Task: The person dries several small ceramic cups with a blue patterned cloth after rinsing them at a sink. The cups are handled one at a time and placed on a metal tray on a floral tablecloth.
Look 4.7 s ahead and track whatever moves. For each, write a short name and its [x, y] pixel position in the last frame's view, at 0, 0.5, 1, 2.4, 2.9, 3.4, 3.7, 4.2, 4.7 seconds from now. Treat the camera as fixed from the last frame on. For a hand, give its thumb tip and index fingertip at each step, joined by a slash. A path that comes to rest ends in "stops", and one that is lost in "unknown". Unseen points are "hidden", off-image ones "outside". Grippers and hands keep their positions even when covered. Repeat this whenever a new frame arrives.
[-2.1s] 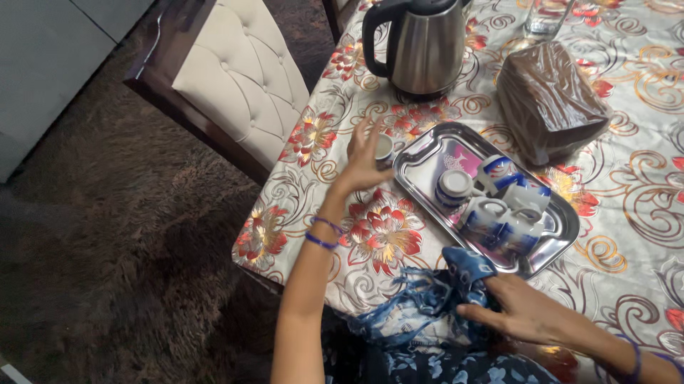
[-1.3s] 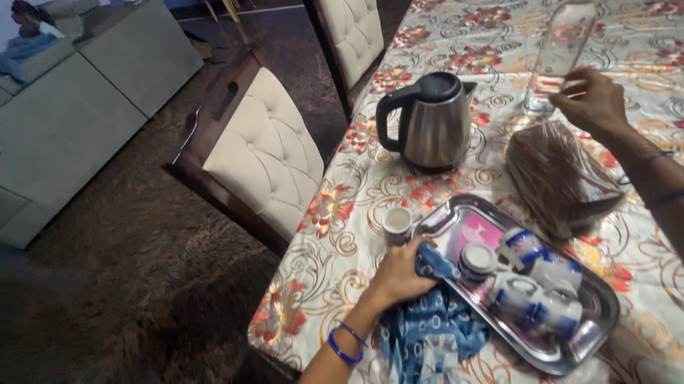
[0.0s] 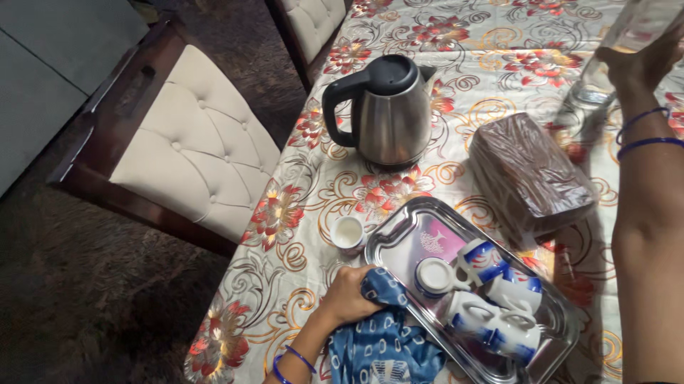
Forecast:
blue patterned cloth: [383, 339] [380, 343] [380, 349] [373, 366] [372, 364] [382, 369] [392, 366] [406, 351] [442, 376]
blue and white ceramic cup: [434, 278] [434, 278] [434, 278] [434, 278] [434, 278] [452, 265] [469, 251] [470, 255] [473, 260]
steel tray with cups: [472, 293] [472, 293] [472, 293] [472, 293] [464, 297] [484, 276] [500, 259] [501, 272] [501, 272]
clear water bottle: [623, 48] [683, 104] hidden hidden hidden hidden hidden hidden hidden
brown plastic-wrapped package: [530, 178] [530, 178] [530, 178] hidden [565, 204] stops
left hand: [389, 302]/[385, 279] [389, 306]/[384, 286] [387, 299]/[383, 277] [394, 297]/[392, 273] [389, 299]/[393, 279] [413, 297]/[423, 276] [435, 288]/[445, 267] [475, 270]/[453, 240] [481, 343]/[493, 293]
right hand: [596, 49]/outside [603, 37]/[680, 5] unknown

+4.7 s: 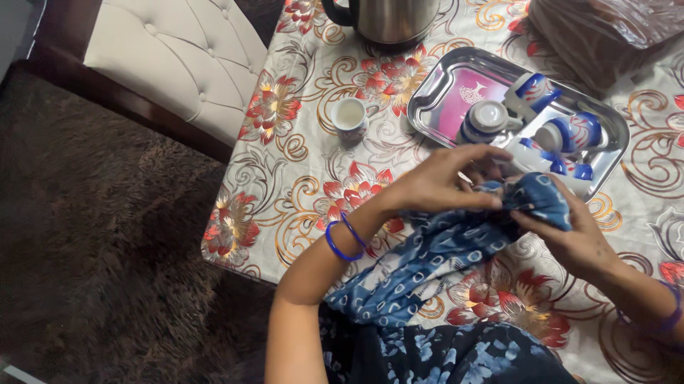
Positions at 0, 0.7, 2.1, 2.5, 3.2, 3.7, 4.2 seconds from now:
blue patterned cloth: [454, 245] [460, 258] [407, 270] [411, 266] [412, 261] [404, 271] [401, 275]
blue and white ceramic cup: [484, 122] [478, 113] [426, 182] [429, 180] [422, 174] [427, 184] [430, 190]
left hand: [494, 203]/[506, 156] [495, 133]/[481, 90] [429, 169]/[434, 174] [439, 182]/[428, 157] [430, 177]/[424, 144] [434, 180]/[429, 162] [444, 192]/[431, 165]
right hand: [518, 218]/[517, 186] [503, 229]/[511, 206] [455, 218]/[430, 193] [462, 211]/[463, 185] [447, 218]/[444, 189] [445, 227]/[435, 203] [450, 227]/[446, 208]

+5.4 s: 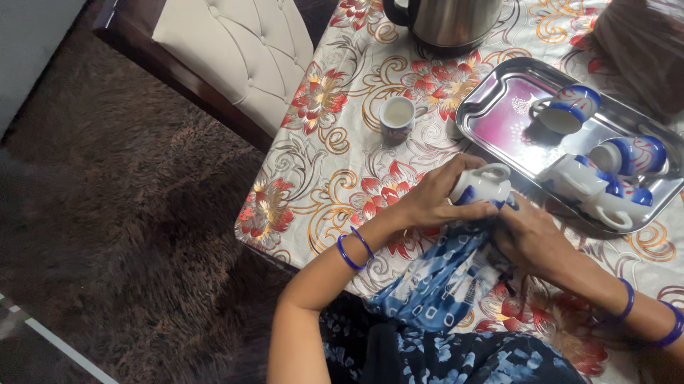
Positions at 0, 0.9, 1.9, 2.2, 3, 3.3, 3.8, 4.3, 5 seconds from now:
blue patterned cloth: [444, 277] [448, 288] [462, 289] [450, 290] [458, 290] [468, 290] [458, 289] [447, 289] [455, 285]
blue and white ceramic cup: [482, 190] [475, 214] [483, 214] [476, 215] [481, 207] [487, 213] [482, 208] [474, 211] [475, 208]
left hand: [487, 214]/[482, 168] [487, 232]/[486, 201] [480, 218]/[504, 205] [479, 237]/[495, 192] [490, 232]/[495, 189] [480, 224]/[504, 200] [472, 200]/[502, 192] [440, 229]/[489, 187] [460, 224]/[495, 189]
right hand: [497, 230]/[490, 208] [499, 246]/[486, 228] [498, 255]/[480, 236] [496, 252]/[478, 228] [499, 247]/[483, 227] [504, 248]/[485, 231] [485, 245]/[477, 233] [496, 250]/[485, 225] [485, 242]/[474, 227]

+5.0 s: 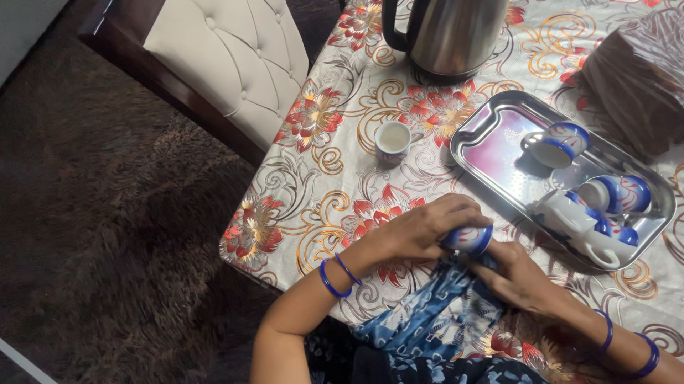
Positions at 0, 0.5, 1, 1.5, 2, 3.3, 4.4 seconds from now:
blue patterned cloth: [444, 311] [470, 310] [455, 316] [434, 323] [451, 318] [459, 310] [457, 301]
blue and white ceramic cup: [467, 238] [480, 235] [479, 241] [468, 251] [471, 246] [477, 227] [464, 250]
left hand: [451, 252]/[487, 220] [470, 239]/[493, 239] [473, 255]/[500, 234] [462, 278]/[476, 237] [462, 268]/[487, 223] [456, 253]/[476, 181] [486, 264]/[479, 222]
right hand: [474, 268]/[463, 253] [496, 279]/[477, 258] [492, 282]/[474, 262] [489, 282]/[473, 257] [481, 279]/[469, 256] [478, 260]/[468, 241] [471, 275]/[461, 267]

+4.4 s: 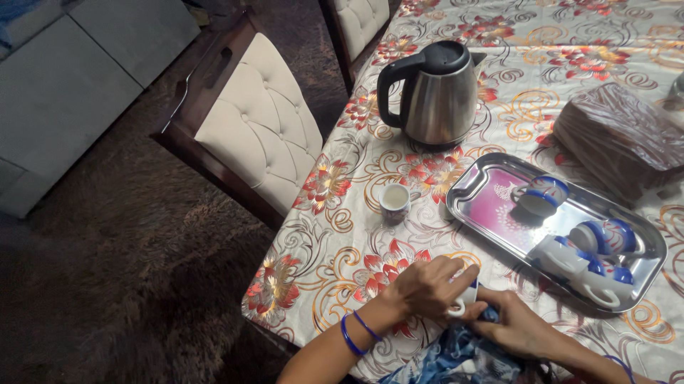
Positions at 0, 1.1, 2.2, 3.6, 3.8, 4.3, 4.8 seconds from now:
blue patterned cloth: [465, 354] [449, 352] [450, 343] [468, 334] [472, 335] [466, 336] [465, 339]
blue and white ceramic cup: [463, 295] [455, 259] [458, 256] [469, 267] [474, 271] [460, 262] [459, 283]
left hand: [484, 309]/[473, 269] [439, 252]/[446, 236] [443, 250]/[449, 232] [451, 255]/[462, 230] [450, 255]/[473, 238] [436, 236]/[468, 239] [461, 261]/[485, 251]
right hand: [476, 326]/[465, 319] [475, 306]/[461, 269] [469, 303]/[458, 262] [507, 267]/[487, 262] [505, 267]/[483, 264] [494, 284]/[491, 263] [499, 286]/[492, 266]

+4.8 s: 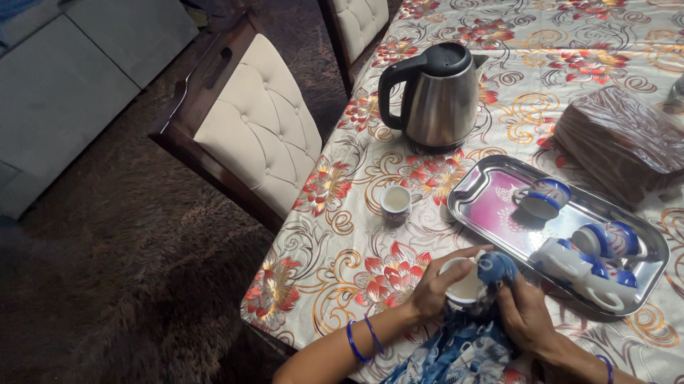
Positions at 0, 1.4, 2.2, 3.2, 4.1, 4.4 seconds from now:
blue patterned cloth: [468, 339] [463, 344] [461, 345] [474, 340] [462, 352] [461, 348]
blue and white ceramic cup: [463, 284] [463, 295] [455, 282] [470, 300] [457, 282] [457, 280]
left hand: [465, 261]/[489, 251] [470, 283]/[482, 260] [451, 269]/[452, 264] [478, 297]/[469, 250] [478, 283]/[475, 270] [480, 282]/[476, 270]
right hand: [503, 286]/[496, 266] [488, 297]/[493, 281] [478, 299]/[482, 289] [506, 270]/[494, 262] [495, 312]/[486, 302] [498, 285]/[495, 272]

